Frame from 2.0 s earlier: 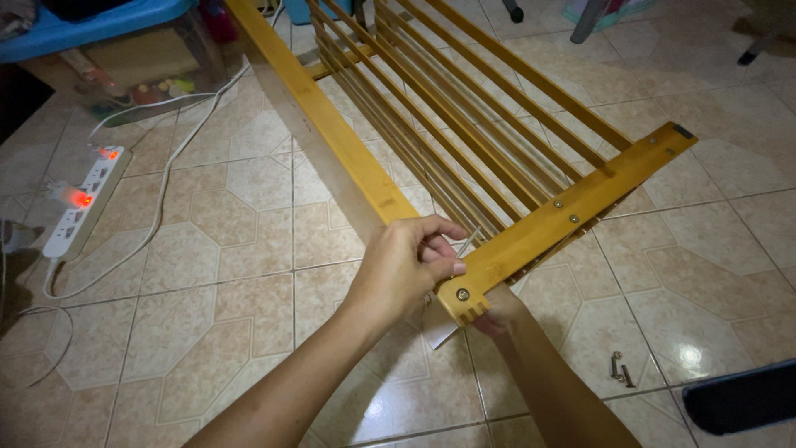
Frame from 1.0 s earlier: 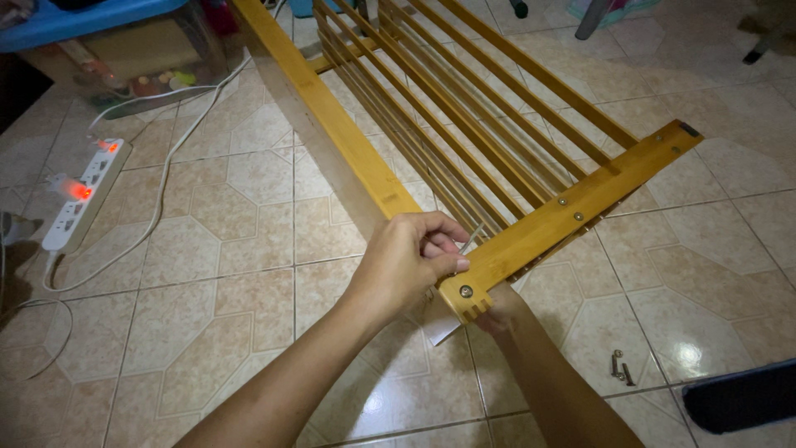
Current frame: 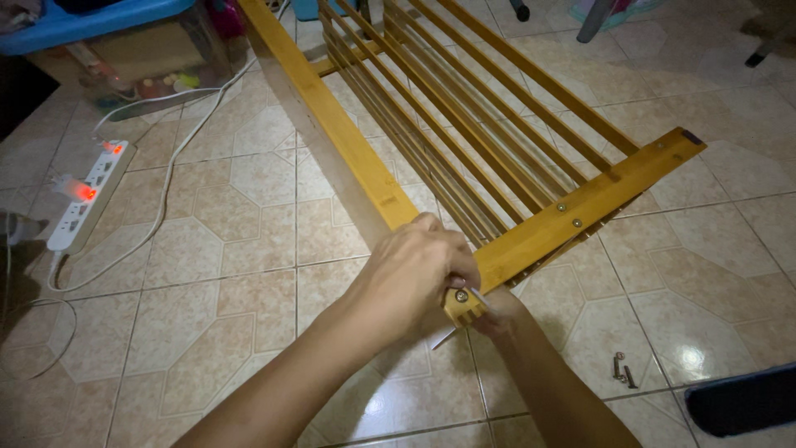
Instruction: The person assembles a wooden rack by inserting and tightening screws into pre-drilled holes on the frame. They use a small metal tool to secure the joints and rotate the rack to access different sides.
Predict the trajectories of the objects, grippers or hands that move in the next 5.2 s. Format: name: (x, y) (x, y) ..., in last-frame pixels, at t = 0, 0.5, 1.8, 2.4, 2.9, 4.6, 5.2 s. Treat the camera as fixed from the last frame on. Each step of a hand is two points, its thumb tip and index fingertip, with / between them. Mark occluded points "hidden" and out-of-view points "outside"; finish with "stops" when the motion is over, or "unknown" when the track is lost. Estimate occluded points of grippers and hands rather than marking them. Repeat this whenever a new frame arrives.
small metal hex key: (476, 296) (461, 295) (450, 251) (446, 275) (441, 259) (443, 262) (432, 259)
left hand: (453, 285)/(468, 283) (469, 299)/(461, 290) (465, 258)/(447, 250) (459, 330)/(455, 314) (427, 240)/(434, 239) (464, 242)/(428, 239) (437, 266)/(417, 261)
right hand: (450, 284)/(440, 267) (452, 277)/(439, 267) (455, 264)/(440, 263) (452, 271)/(437, 269) (456, 269)/(444, 267) (456, 266)/(437, 262) (462, 273)/(444, 262)

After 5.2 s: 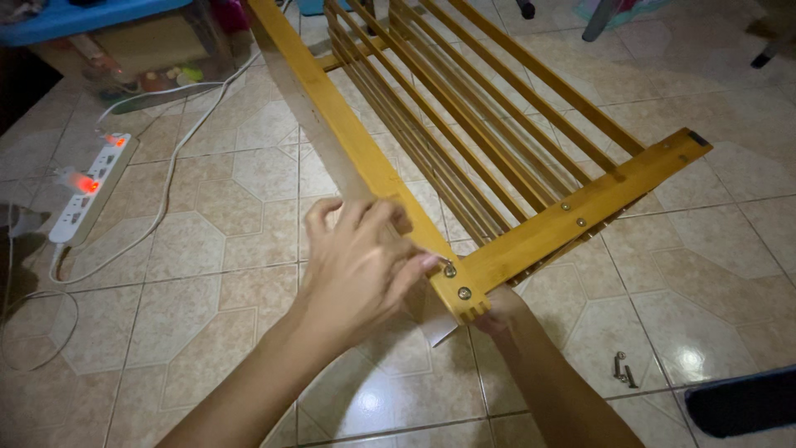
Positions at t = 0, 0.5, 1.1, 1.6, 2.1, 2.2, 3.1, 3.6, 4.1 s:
small metal hex key: (437, 258) hidden hidden hidden hidden hidden hidden (490, 258) (487, 290)
left hand: (441, 265)/(422, 259) (483, 315)/(452, 304) (498, 329)/(475, 316) (516, 313)/(492, 300) (508, 291)/(457, 269) (517, 322)/(467, 308) (461, 270)/(418, 271) (479, 288)/(472, 264) (446, 280)/(479, 275)
right hand: (464, 272)/(446, 261) (475, 274)/(454, 246) (455, 275)/(435, 261) (456, 274)/(436, 266) (457, 270)/(436, 265) (455, 271)/(434, 264) (465, 273)/(441, 263) (451, 268)/(437, 249) (451, 265)/(438, 250)

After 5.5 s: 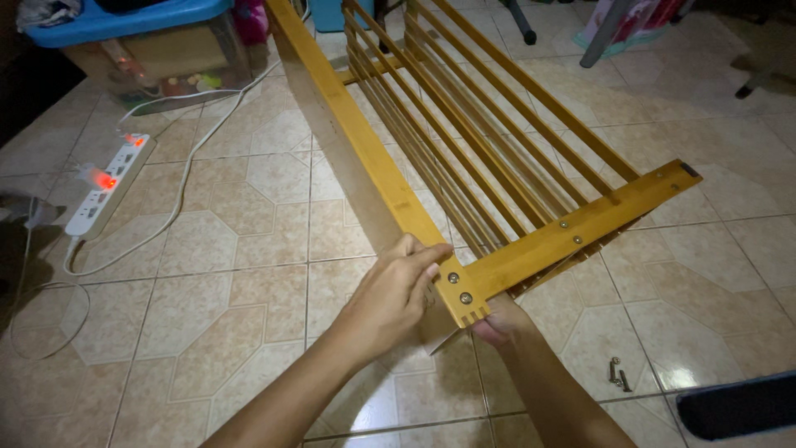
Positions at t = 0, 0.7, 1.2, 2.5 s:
small metal hex key: hidden (448, 272) (448, 273) (459, 248)
left hand: (435, 268)/(451, 254) (445, 265)/(453, 265) (441, 270)/(457, 266) (461, 264)/(459, 241)
right hand: (462, 278)/(445, 269) (459, 281)/(446, 272) (458, 283)/(448, 272) (510, 315)/(501, 307)

